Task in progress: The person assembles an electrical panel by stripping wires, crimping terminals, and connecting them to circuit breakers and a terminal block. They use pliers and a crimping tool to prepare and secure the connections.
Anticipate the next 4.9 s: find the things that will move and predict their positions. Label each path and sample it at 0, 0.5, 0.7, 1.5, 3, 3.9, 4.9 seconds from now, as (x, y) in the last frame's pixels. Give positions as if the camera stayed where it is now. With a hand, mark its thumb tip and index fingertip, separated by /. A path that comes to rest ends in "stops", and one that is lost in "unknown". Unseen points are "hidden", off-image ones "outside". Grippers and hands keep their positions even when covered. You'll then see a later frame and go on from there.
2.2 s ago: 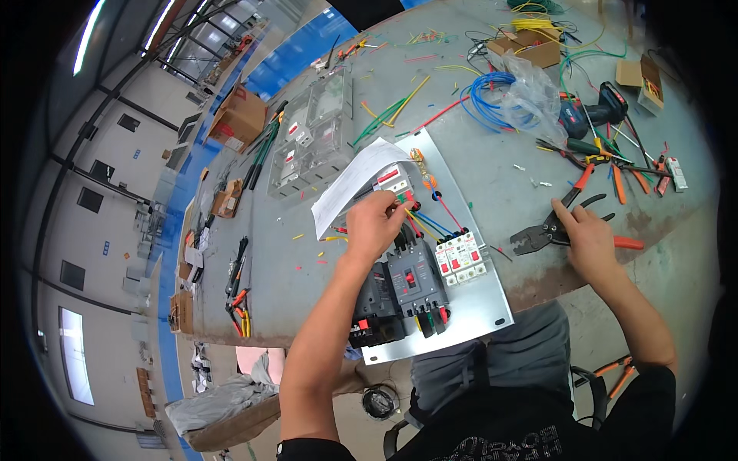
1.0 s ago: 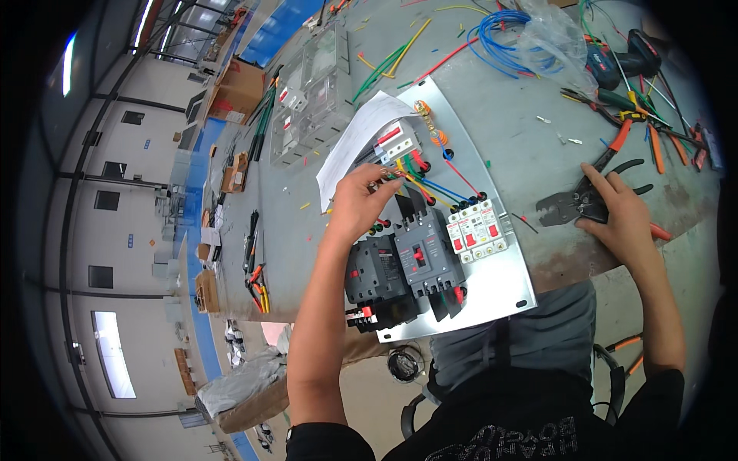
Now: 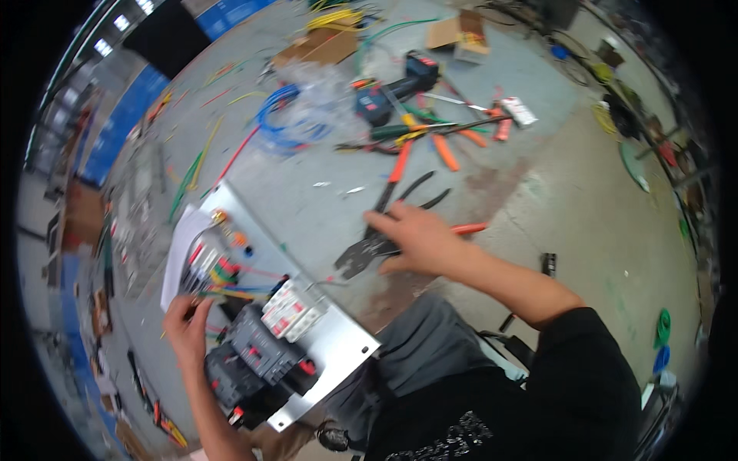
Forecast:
white and red cigarette pack: (519, 112) (533, 105) (530, 105) (353, 321) (363, 295) (420, 296) (504, 164)
cigarette: hidden hidden hidden hidden (458, 328) (415, 446) (415, 446)
red lighter: (503, 129) (503, 129) (503, 129) (503, 129) (503, 129) (503, 129) (536, 122)
left hand: (210, 304)/(203, 306) (220, 303)/(217, 301) (219, 303)/(214, 307) (342, 357)/(290, 288) (368, 311)/(361, 279) (408, 306)/(418, 279) (434, 344)/(440, 326)
right hand: (396, 270)/(377, 216) (518, 105)/(526, 95) (531, 103)/(547, 103) (369, 325)/(350, 296) (416, 410)/(417, 382) (434, 324)/(411, 274) (533, 120)/(539, 127)

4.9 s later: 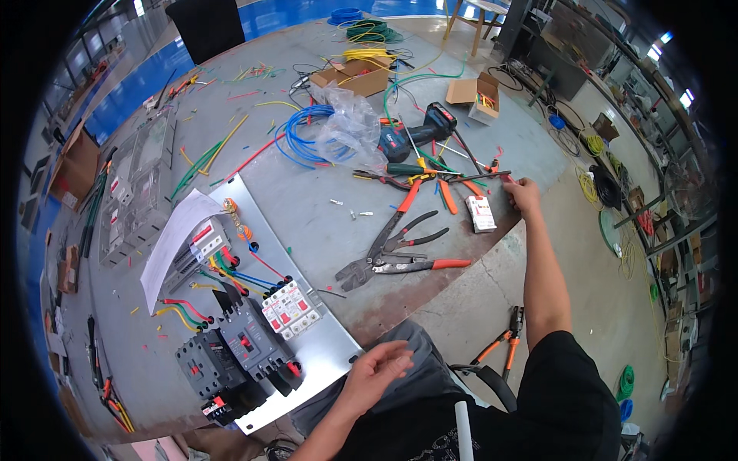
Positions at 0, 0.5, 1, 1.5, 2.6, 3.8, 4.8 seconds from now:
black crimping tool with red handles: (378, 260) (378, 260) (378, 260) (378, 260) (378, 260) (469, 108) (498, 266)
red lighter: (510, 184) (464, 204) (348, 368) (361, 378) (474, 190) (463, 198) (463, 198)
left hand: (404, 359)/(407, 345) (401, 379)/(403, 364) (392, 388)/(391, 370) (392, 393)/(391, 375) (399, 386)/(396, 368) (330, 205)/(331, 197) (352, 198)/(346, 199)
right hand: (508, 183)/(512, 190) (468, 221)/(457, 203) (335, 395)/(336, 371) (342, 406)/(341, 381) (459, 193)/(469, 182) (490, 154)/(487, 142) (496, 279)/(448, 243)

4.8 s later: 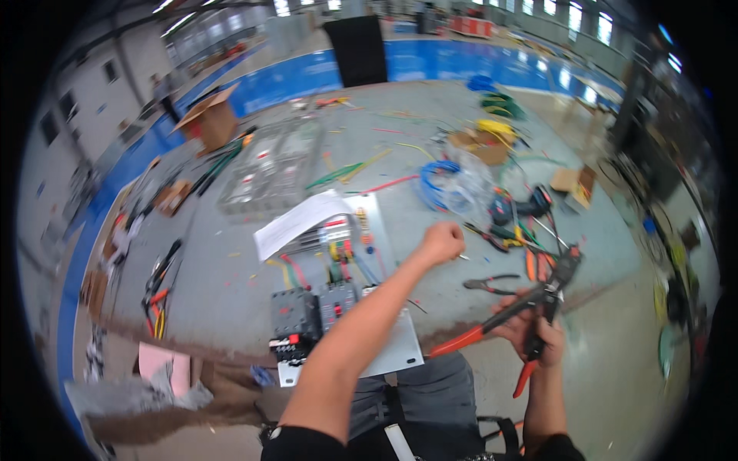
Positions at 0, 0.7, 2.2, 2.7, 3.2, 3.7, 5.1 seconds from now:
black crimping tool with red handles: (545, 294) (414, 339) (397, 334) (397, 336) (404, 345) (423, 361) (426, 350)
small metal crimp terminal: hidden (418, 304) (400, 303) (401, 306) (411, 307) (392, 322) (420, 312)
left hand: (464, 244)/(459, 243) (401, 303)/(414, 292) (385, 305)/(392, 293) (386, 307)/(396, 295) (405, 313)/(411, 298) (394, 323)/(402, 314) (411, 312)/(418, 307)
right hand: (545, 322)/(522, 290) (429, 375)/(376, 363) (412, 371)/(360, 363) (410, 372)/(362, 363) (429, 378)/(386, 372) (442, 377)/(414, 392) (408, 383)/(387, 376)

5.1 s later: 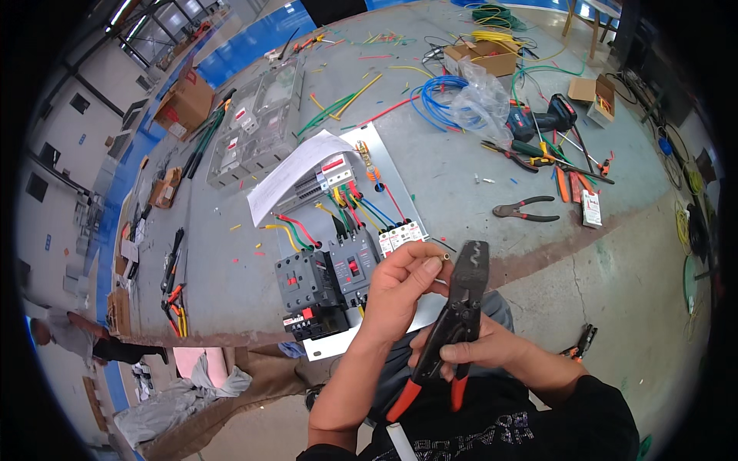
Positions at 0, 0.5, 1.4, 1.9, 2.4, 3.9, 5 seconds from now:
black crimping tool with red handles: (460, 309) (463, 303) (451, 309) (449, 312) (447, 310) (420, 337) (447, 268)
small metal crimp terminal: (444, 257) (428, 253) (461, 260) (458, 261) (454, 260) (406, 300) (403, 271)
left hand: (433, 260)/(441, 252) (421, 258)/(428, 251) (441, 268)/(449, 256) (442, 268)/(449, 258) (437, 267)/(440, 257) (401, 294)/(405, 295) (385, 304)/(397, 260)
right hand: (444, 350)/(417, 341) (448, 356)/(420, 326) (449, 371)/(403, 345) (443, 374)/(401, 345) (436, 361)/(404, 344) (419, 380)/(389, 376) (470, 291)/(450, 241)

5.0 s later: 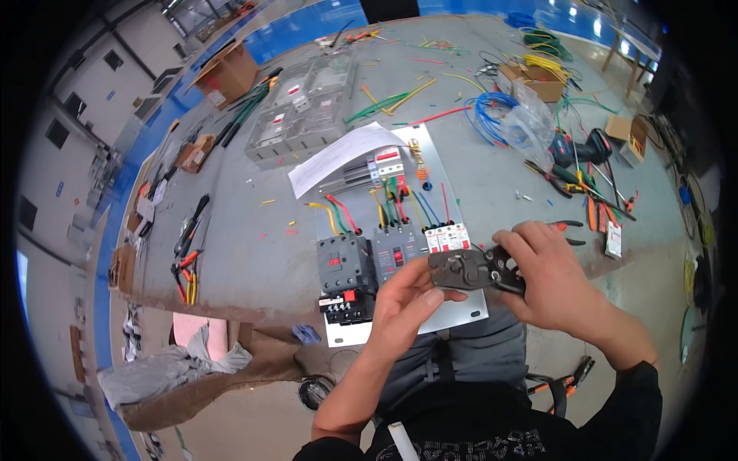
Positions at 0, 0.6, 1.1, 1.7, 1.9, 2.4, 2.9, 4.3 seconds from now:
black crimping tool with red handles: (494, 270) (461, 252) (457, 266) (459, 272) (461, 276) (464, 281) (469, 278) (476, 249)
small metal crimp terminal: (454, 266) (416, 257) (415, 276) (417, 280) (421, 279) (429, 281) (432, 269) (434, 212)
left hand: (436, 295)/(450, 254) (390, 263)/(407, 245) (407, 273)/(419, 273) (422, 274)/(426, 279) (425, 273)/(428, 278) (438, 269)/(434, 271) (446, 255)/(436, 258) (441, 196)/(433, 205)
right hand: (509, 294)/(502, 244) (481, 270)/(466, 229) (475, 276)/(460, 236) (476, 284)/(456, 244) (480, 291)/(458, 247) (473, 297)/(454, 252) (473, 296)/(456, 255) (481, 266)/(491, 265)

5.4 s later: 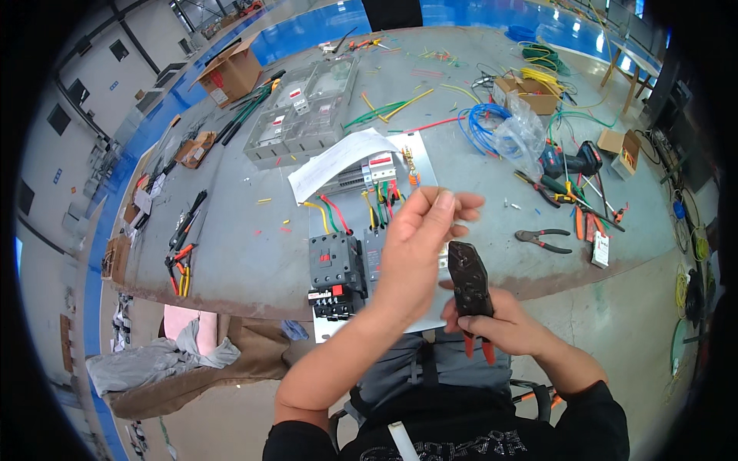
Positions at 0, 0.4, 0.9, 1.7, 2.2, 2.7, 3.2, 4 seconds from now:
black crimping tool with red handles: (473, 297) (475, 329) (467, 329) (456, 332) (453, 331) stops
small metal crimp terminal: (452, 205) (440, 258) (453, 268) (435, 291) (437, 292) (434, 293) (431, 289) (438, 287)
left hand: (445, 192)/(456, 200) (442, 237)/(438, 250) (446, 244)/(447, 251) (426, 279)/(436, 278) (430, 286)/(437, 282) (428, 287)/(442, 284) (427, 285)/(440, 280) (431, 281)/(443, 279)
right hand: (455, 325)/(447, 297) (466, 344)/(441, 345) (467, 367)/(439, 344) (472, 367)/(428, 349) unknown

